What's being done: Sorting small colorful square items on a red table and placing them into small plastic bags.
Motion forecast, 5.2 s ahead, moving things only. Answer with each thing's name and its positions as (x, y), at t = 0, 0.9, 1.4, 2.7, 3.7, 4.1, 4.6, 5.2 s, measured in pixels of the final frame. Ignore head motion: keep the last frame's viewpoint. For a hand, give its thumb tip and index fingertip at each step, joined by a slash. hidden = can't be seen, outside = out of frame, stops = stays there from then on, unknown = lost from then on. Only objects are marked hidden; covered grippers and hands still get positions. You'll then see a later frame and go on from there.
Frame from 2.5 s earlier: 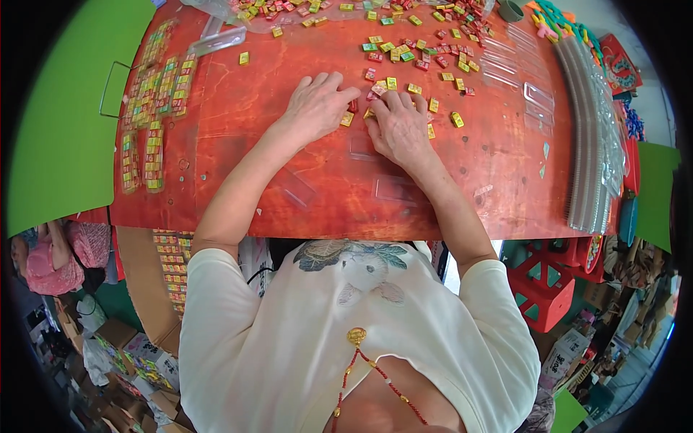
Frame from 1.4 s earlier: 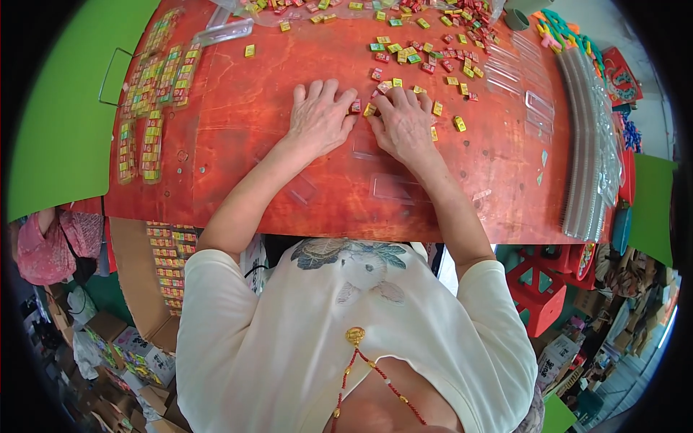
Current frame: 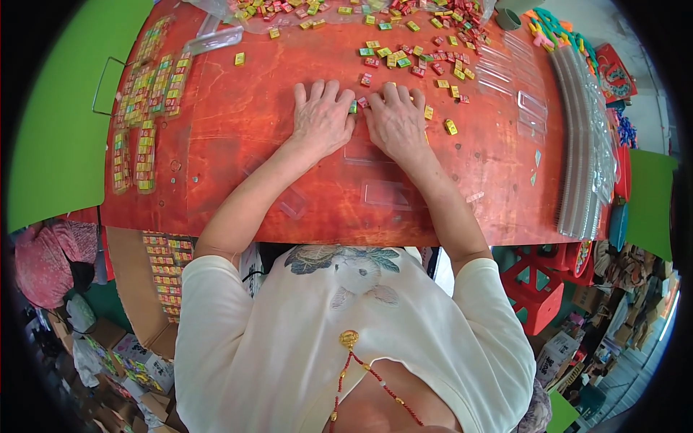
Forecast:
small green wrapped square: (353, 107) hidden hidden (347, 102) (357, 136) (361, 150) hidden hidden
small red wrapped square: (363, 103) (361, 108) (365, 102) (357, 102) (373, 155) stops
small yellow wrapped square: hidden hidden hidden hidden (385, 105) (405, 150) (389, 154) (389, 156)
left hand: (348, 117)/(345, 99) (354, 117)/(354, 98) (358, 111)/(359, 93) (335, 113)/(338, 95) (369, 170)/(381, 130) (367, 172)/(384, 146) (361, 167)/(382, 135) (364, 154)/(370, 116)
right hand: (371, 112)/(373, 100) (372, 104)/(379, 97) (382, 107)/(379, 95) (370, 105)/(365, 97) (385, 111)/(386, 98) (404, 159)/(407, 140) (393, 165)/(394, 140) (397, 164)/(394, 153)

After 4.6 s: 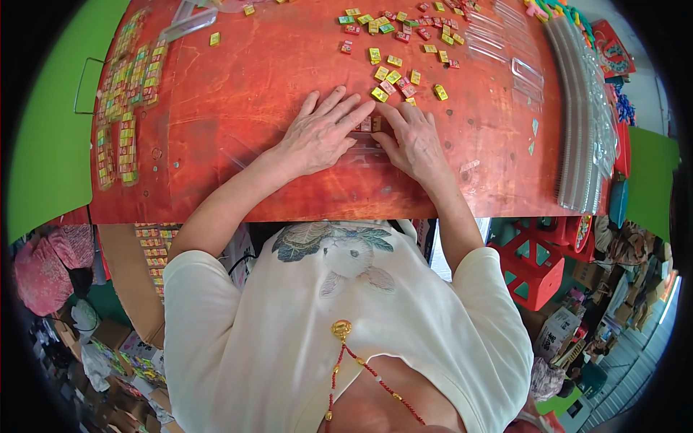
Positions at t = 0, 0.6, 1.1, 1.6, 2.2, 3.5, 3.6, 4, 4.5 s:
clear plastic tray: (352, 124) (345, 125) (349, 126) (330, 109) (192, 82) (151, 144) stops
small yellow wrapped square: (377, 123) (377, 125) (375, 124) (358, 105) (219, 67) hidden hidden hidden hidden
left hand: (348, 139)/(368, 104) (348, 124)/(353, 84) (343, 114)/(346, 80) (337, 120)/(347, 86) (212, 89)/(215, 70) (340, 84)/(352, 57) (322, 96)/(333, 67) (296, 99)/(303, 70) (314, 120)/(316, 99)
right hand: (381, 134)/(381, 108) (385, 133)/(382, 121) (389, 135)/(386, 124) (368, 126)/(367, 105) (395, 133)/(391, 114) (368, 92)/(367, 67) (366, 96)/(361, 73) (351, 110)/(351, 96) (344, 104)/(349, 94)

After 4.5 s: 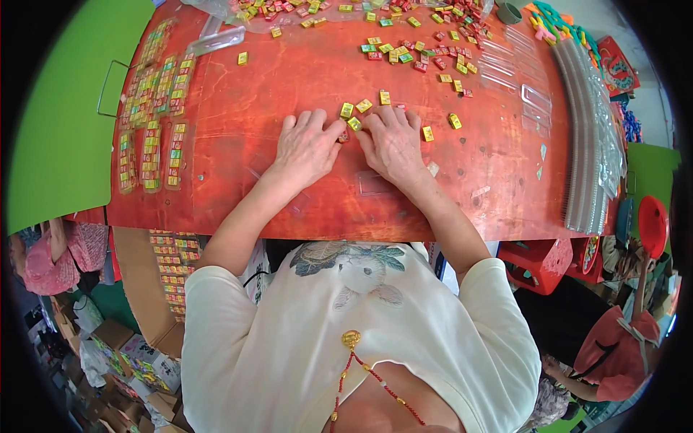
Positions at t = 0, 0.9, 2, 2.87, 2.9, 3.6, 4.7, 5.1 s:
left hand: (335, 144)/(338, 124) (329, 148)/(328, 133) (327, 149)/(328, 124) (303, 121)/(293, 118) (302, 126)/(292, 124) (343, 139)/(338, 117) (349, 139)/(346, 121) (351, 139)/(345, 115)
right hand: (364, 130)/(368, 121) (365, 132)/(358, 115) (373, 133)/(370, 120) (410, 118)/(413, 107) (406, 120)/(411, 108) (402, 109)/(413, 111) (387, 129)/(391, 119) (367, 117)/(362, 103)

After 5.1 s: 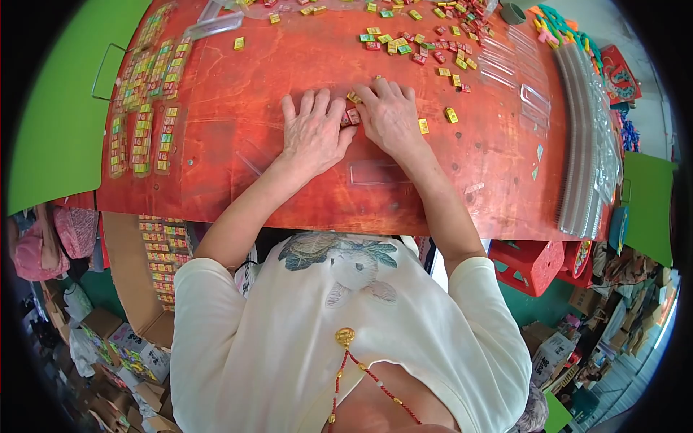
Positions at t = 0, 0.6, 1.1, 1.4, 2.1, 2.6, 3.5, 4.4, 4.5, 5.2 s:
clear plastic tray: (381, 172) (381, 172) (381, 172) (381, 172) (387, 174) (386, 175) (362, 142) (162, 137) stops
row of yellow and red wrapped squares: (350, 117) (330, 120) (328, 123) (351, 132) (387, 173) (389, 176) (377, 138) (162, 137) stops
bunch of colorful wrapped squares: (403, 45) (403, 45) (403, 45) (403, 45) (403, 45) (403, 45) (403, 45) (403, 45) (403, 45) (404, 22)
left hand: (345, 129)/(340, 105) (308, 144)/(301, 106) (318, 138)/(317, 113) (338, 142)/(338, 126) (361, 179)/(366, 144) (371, 203)/(376, 156) (356, 156)/(366, 129) (204, 124)/(181, 110) (228, 136)/(203, 121) (237, 159)/(230, 158)
right hand: (362, 107)/(358, 92) (372, 121)/(371, 97) (347, 129)/(338, 109) (368, 140)/(364, 124) (418, 176)/(419, 158) (410, 187)/(414, 165) (433, 171)/(435, 151) (415, 117)/(432, 88) (403, 82)/(423, 53) (350, 46)/(345, 34)

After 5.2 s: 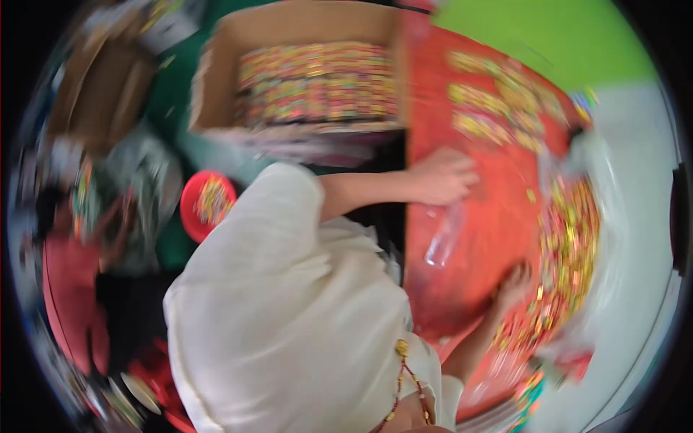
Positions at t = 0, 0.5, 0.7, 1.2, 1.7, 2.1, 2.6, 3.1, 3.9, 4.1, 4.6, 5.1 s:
large clear plastic bag of colorful squares: (574, 244) (574, 244) (574, 244) (574, 244) (574, 244) (573, 261) (575, 261) (577, 265) (581, 269) (582, 274) stops
bunch of colorful wrapped squares: (532, 308) (541, 305) (550, 282) (551, 274) (508, 286) (518, 280) (513, 277) (511, 275) (506, 280) (506, 285) (514, 296) (508, 287)
left hand: (453, 197)/(454, 189) (527, 242)/(544, 241) (548, 261)/(560, 256) (539, 264)/(553, 265) (532, 285)/(546, 280) (559, 277)/(557, 272) (573, 275)/(570, 268) (574, 276)/(572, 269) (577, 269)/(572, 265) (575, 271)/(570, 267) (529, 276)/(542, 276) (512, 269)/(524, 270)
right hand: (513, 268)/(520, 261) (520, 299)/(534, 298) (547, 299)/(555, 302) (544, 271)/(558, 277) (514, 301)/(516, 300) (528, 298)/(534, 295) (543, 282)/(551, 288) (541, 268)/(543, 270) (534, 298)/(536, 298) (538, 309)/(541, 313) (526, 328)/(530, 329) (513, 297)/(524, 292)

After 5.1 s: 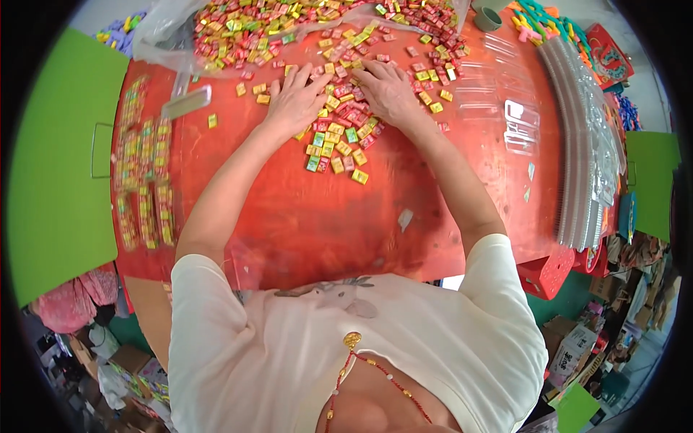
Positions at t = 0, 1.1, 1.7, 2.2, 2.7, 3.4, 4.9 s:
clear plastic tray: (240, 263) (272, 272) (317, 242) stops
bunch of colorful wrapped squares: (346, 103) (331, 140) stops
small green wrapped square: (313, 163) (313, 163) (313, 163) (313, 163) (305, 166) (304, 178) (303, 183)
left hand: (323, 97)/(326, 74) (231, 202)/(229, 180) (282, 182)/(285, 171) (288, 187)/(281, 182) (305, 184)/(292, 173) (287, 160)/(283, 156) (281, 200)/(273, 191)
right hand: (365, 85)/(356, 69) (292, 252)/(274, 230) (353, 213)/(340, 202) (332, 179)/(324, 168) (321, 185)/(316, 168) (339, 158)/(333, 146) (312, 183)/(302, 167)

